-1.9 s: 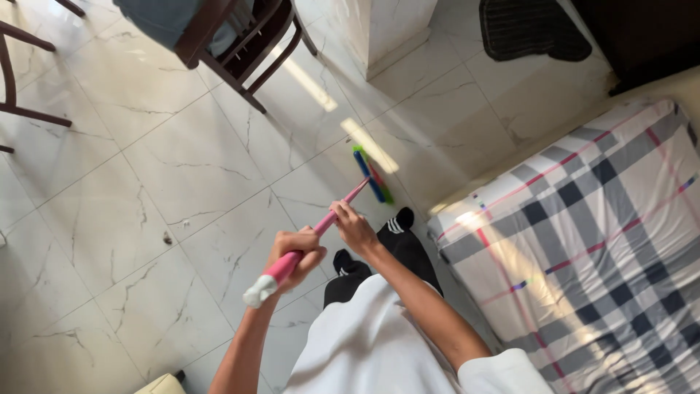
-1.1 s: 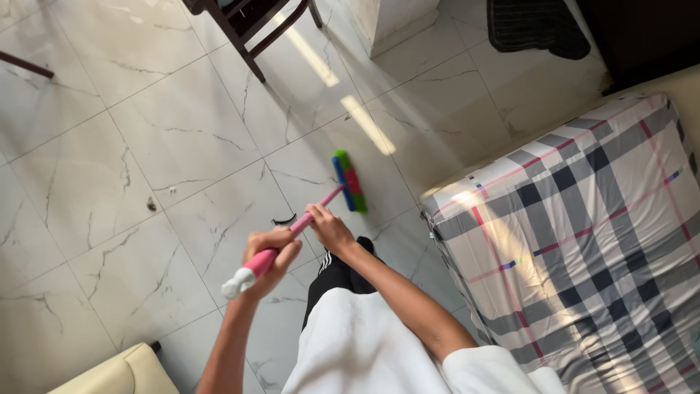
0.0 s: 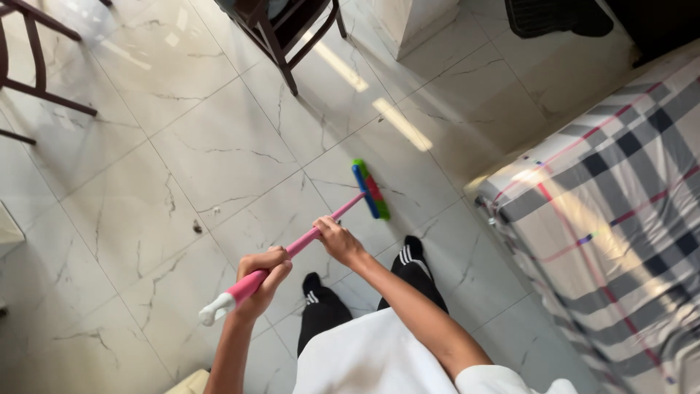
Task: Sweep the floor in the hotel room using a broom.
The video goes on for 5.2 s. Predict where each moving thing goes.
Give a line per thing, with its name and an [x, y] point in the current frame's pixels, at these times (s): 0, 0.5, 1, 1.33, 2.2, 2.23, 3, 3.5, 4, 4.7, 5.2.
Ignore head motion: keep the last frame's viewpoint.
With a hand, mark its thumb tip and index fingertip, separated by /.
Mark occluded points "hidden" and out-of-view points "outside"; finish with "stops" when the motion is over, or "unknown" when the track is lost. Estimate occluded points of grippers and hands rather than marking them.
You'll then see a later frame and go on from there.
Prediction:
pink-handled broom with green and blue head: [312, 234] [301, 289] [237, 270] [287, 276] [218, 267] [220, 270] [227, 253] [373, 214] [231, 265] [212, 271] [93, 269]
dark curved scrap of debris: [310, 218] [310, 218] [310, 218] [310, 218] [310, 218] [310, 218] [310, 218] [310, 218] [310, 218] [310, 218] [108, 254]
left hand: [291, 264]/[277, 274] [266, 302]/[259, 308] [200, 310]/[183, 310] [251, 303]/[242, 306] [171, 307]/[157, 318] [173, 309]/[159, 320] [174, 285]/[168, 304] [349, 243]/[340, 250] [195, 304]/[180, 320] [148, 288]/[138, 302] [15, 287]/[2, 302]
right hand: [319, 232]/[318, 222] [322, 284]/[321, 276] [254, 262]/[256, 252] [314, 267]/[313, 260] [244, 253]/[243, 248] [249, 254]/[247, 248] [242, 246]/[243, 237] [387, 209]/[379, 201] [249, 260]/[248, 248] [243, 267]/[244, 261] [139, 262]/[140, 255]

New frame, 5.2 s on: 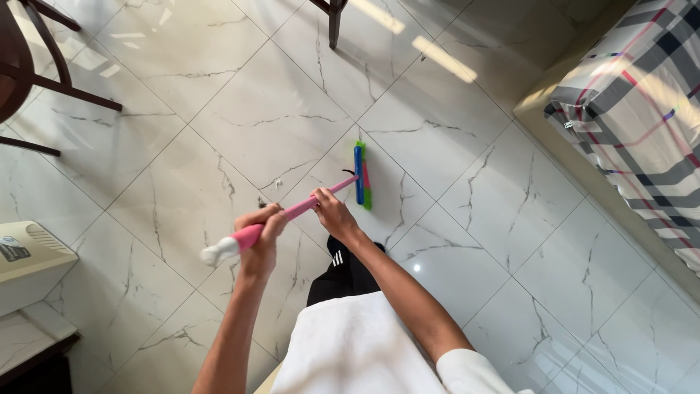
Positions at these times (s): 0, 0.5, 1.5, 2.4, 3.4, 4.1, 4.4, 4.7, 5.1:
pink-handled broom with green and blue head: [305, 205] [386, 239] [399, 249] [228, 225] [176, 237] [277, 290] [236, 283] [276, 294] [248, 287]
dark curved scrap of debris: [349, 171] [289, 179] stops
left hand: [283, 215]/[274, 232] [358, 242]/[346, 254] [373, 267]/[364, 279] [161, 243]/[154, 262] [60, 280]/[50, 300] [234, 313]/[230, 324] [191, 316]/[183, 333] [226, 310]/[220, 323] [184, 295]/[178, 302]
right hand: [314, 205]/[315, 197] [387, 239]/[390, 231] [399, 243]/[401, 235] [256, 219]/[254, 211] [211, 232]/[210, 222] [297, 278]/[297, 270] [259, 267]/[259, 261] [301, 283]/[302, 275] [275, 281]/[277, 273]

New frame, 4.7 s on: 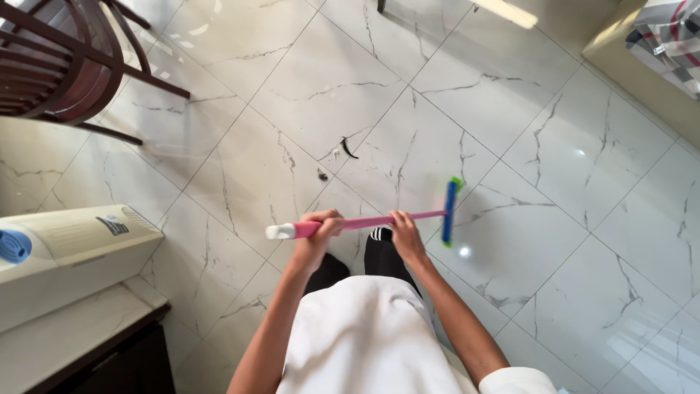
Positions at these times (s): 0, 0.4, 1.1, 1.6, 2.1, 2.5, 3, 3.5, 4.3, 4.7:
pink-handled broom with green and blue head: [374, 221] [338, 226] [206, 189] [217, 197] [206, 185] [282, 187] [205, 155] [286, 149] [188, 157] [172, 154]
dark curved scrap of debris: [348, 149] [348, 149] [348, 149] [348, 149] [348, 149] [348, 149] [255, 115] [297, 145] stops
left hand: [340, 223]/[336, 235] [289, 225]/[283, 232] [135, 174]/[123, 182] [164, 196]/[149, 200] [136, 184]/[121, 189] [218, 187]/[207, 197] [140, 155]/[132, 171] [225, 164]/[226, 177] [146, 189]/[127, 156] [186, 165]/[181, 154]
right hand: [388, 220]/[389, 213] [356, 228]/[358, 220] [244, 198]/[245, 192] [250, 203]/[252, 196] [250, 190]/[250, 182] [311, 190]/[309, 183] [239, 161]/[235, 155] [314, 152]/[306, 146] [191, 160]/[186, 156] [134, 165]/[133, 165]

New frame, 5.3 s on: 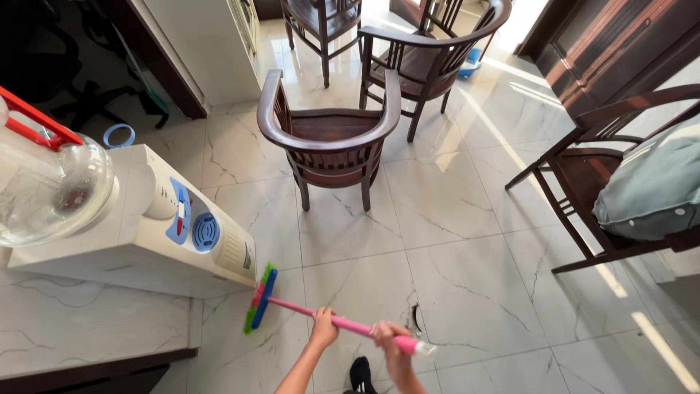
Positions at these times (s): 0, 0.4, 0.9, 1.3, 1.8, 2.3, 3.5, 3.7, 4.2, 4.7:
pink-handled broom with green and blue head: [335, 321] [416, 338] [354, 286] [369, 290] [443, 303] [506, 275] [566, 299] [582, 307] [553, 290] [570, 234]
dark curved scrap of debris: [415, 317] [415, 317] [415, 317] [415, 317] [415, 317] [415, 317] [447, 281] [453, 280] stops
left hand: [344, 318]/[337, 311] [418, 333]/[409, 336] [350, 285]/[352, 281] [374, 291]/[368, 291] [441, 305]/[437, 307] [489, 285]/[489, 283] [536, 292]/[534, 291] [542, 304]/[539, 301] [527, 289]/[527, 290] [537, 243]/[538, 245]
right hand: [385, 322]/[387, 340] [440, 340]/[437, 346] [393, 291]/[393, 306] [394, 293]/[393, 308] [496, 308]/[497, 332] [577, 266]/[583, 286] [639, 298]/[662, 306] [676, 290]/outside [617, 278]/[639, 283] [637, 197]/[658, 199]

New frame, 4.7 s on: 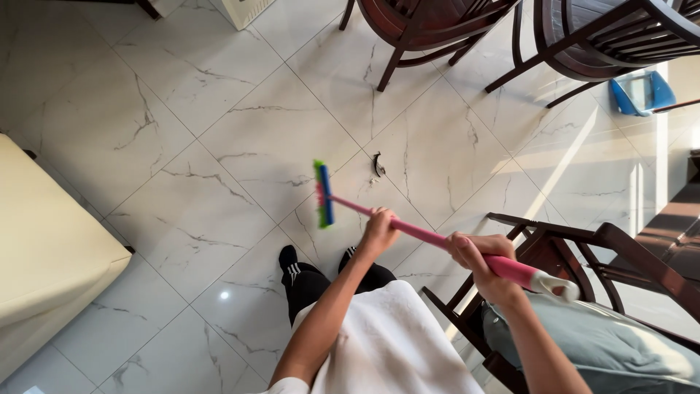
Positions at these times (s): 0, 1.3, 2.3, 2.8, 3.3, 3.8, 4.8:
pink-handled broom with green and blue head: [405, 228] [435, 223] [301, 154] [398, 134] [354, 123] [485, 138] [434, 86]
left hand: [396, 222]/[395, 223] [429, 217]/[425, 218] [305, 164]/[306, 160] [405, 156]/[410, 151] [354, 142]/[355, 138] [472, 161]/[474, 155] [421, 107]/[422, 108]
right hand: [453, 240]/[466, 265] [466, 235]/[478, 252] [327, 134]/[334, 157] [399, 110]/[399, 135] [401, 104]/[406, 128] [517, 115]/[528, 138] [492, 46]/[493, 74]

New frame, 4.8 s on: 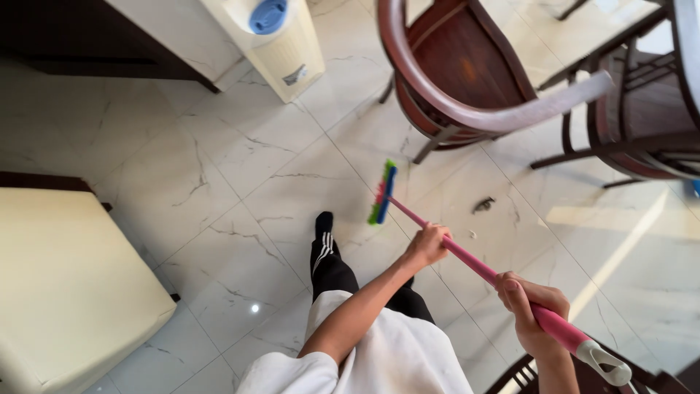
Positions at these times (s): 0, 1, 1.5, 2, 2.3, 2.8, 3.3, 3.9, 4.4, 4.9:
pink-handled broom with green and blue head: [455, 250] [344, 141] [332, 99] [384, 192] [367, 193] [359, 241] [487, 287] [486, 279] [502, 269] [578, 305]
left hand: [446, 240]/[447, 241] [358, 158]/[359, 155] [341, 119]/[342, 114] [390, 207]/[396, 201] [375, 195]/[377, 189] [358, 232]/[358, 229] [471, 273]/[471, 270] [461, 268]/[464, 269] [475, 264]/[482, 261] [544, 285]/[543, 287]
right hand: [507, 275]/[507, 299] [337, 119]/[332, 141] [343, 83]/[337, 105] [388, 187]/[374, 204] [384, 206]/[372, 233] [384, 280]/[390, 300] [534, 326]/[523, 347] [538, 313]/[530, 336] [572, 306]/[555, 328] [651, 352]/[645, 374]

